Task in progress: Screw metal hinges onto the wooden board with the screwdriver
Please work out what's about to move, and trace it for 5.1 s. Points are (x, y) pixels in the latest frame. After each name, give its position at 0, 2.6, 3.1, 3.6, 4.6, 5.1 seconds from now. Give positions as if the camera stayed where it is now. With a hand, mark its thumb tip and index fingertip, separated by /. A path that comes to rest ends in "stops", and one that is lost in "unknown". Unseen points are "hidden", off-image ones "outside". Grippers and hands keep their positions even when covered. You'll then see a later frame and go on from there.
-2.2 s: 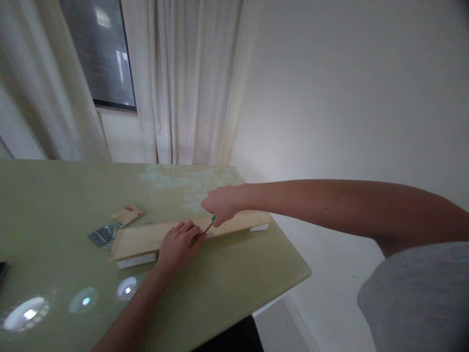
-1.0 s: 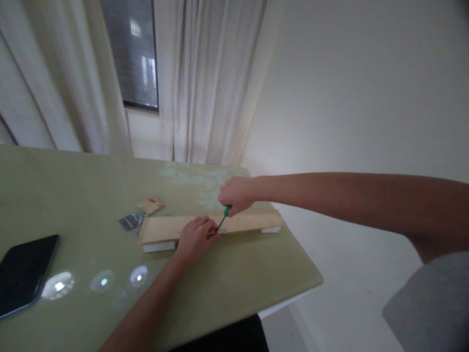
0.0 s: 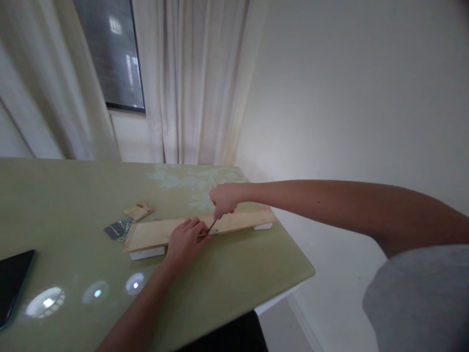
green-handled screwdriver: (216, 219) hidden hidden hidden (221, 207) (236, 194)

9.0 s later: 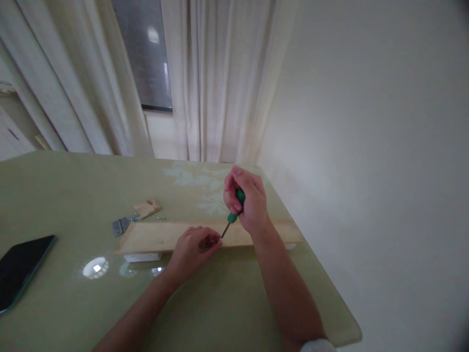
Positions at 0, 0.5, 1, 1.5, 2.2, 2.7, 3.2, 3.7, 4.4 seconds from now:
green-handled screwdriver: (234, 214) (227, 216) (221, 218) (220, 217) (221, 215) (223, 219) (227, 220) (225, 221) (222, 219)
small metal screw: (221, 240) (221, 240) (220, 240) (217, 242) (216, 241) (217, 244) (217, 243) (213, 240) (211, 241)
left hand: (218, 241)/(218, 240) (219, 242)/(219, 241) (220, 240)/(217, 244) (220, 241)/(223, 233) (220, 240)/(224, 229) (221, 243)/(225, 230) (222, 243)/(224, 229) (198, 246)/(189, 265) (212, 247)/(214, 220)
right hand: (238, 163)/(229, 188) (222, 173)/(220, 194) (209, 189)/(207, 208) (208, 208)/(202, 198) (221, 207)/(205, 188) (223, 208)/(215, 192) (226, 205)/(226, 197) (223, 212)/(220, 200) (223, 208)/(215, 193)

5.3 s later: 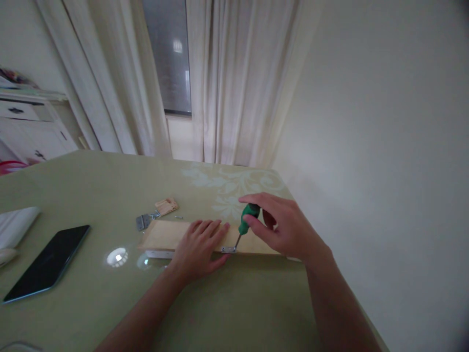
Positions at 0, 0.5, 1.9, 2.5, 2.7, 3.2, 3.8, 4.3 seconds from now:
left hand: (227, 251)/(229, 226) (226, 251)/(229, 226) (228, 253)/(227, 223) (235, 252)/(232, 252) stops
right hand: (249, 216)/(240, 204) (242, 218)/(238, 202) (248, 220)/(236, 206) (241, 217)/(242, 208) (247, 217)/(235, 200) (236, 221)/(240, 219) (244, 220)/(230, 197) (245, 222)/(226, 202)

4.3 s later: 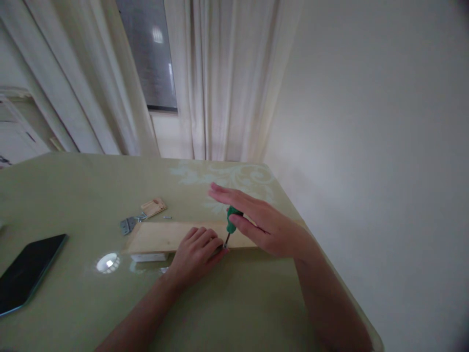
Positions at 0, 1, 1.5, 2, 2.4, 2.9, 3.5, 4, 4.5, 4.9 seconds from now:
right hand: (229, 218)/(210, 199) (225, 213)/(218, 201) (221, 213)/(224, 207) (227, 206)/(232, 207) (223, 210)/(228, 206) (221, 219)/(229, 215) (227, 217)/(220, 198) (235, 216)/(219, 199) (236, 220)/(220, 198) (236, 220)/(222, 195)

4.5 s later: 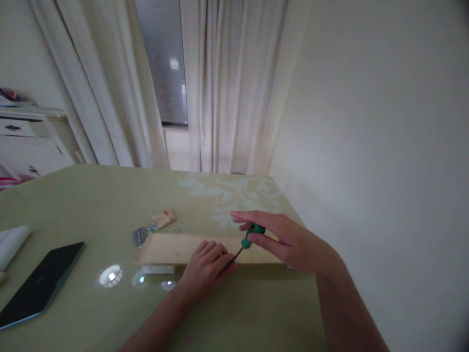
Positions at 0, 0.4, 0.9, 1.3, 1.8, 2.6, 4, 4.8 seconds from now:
green-handled screwdriver: (248, 241) (249, 239) (245, 237) (244, 240) (243, 238) (246, 239) (238, 241) (243, 241)
right hand: (246, 234)/(230, 212) (246, 234)/(233, 208) (241, 229)/(234, 209) (236, 231)/(235, 220) (231, 227)/(241, 220) (236, 229)/(236, 220) (235, 240)/(226, 227) (242, 237)/(242, 229)

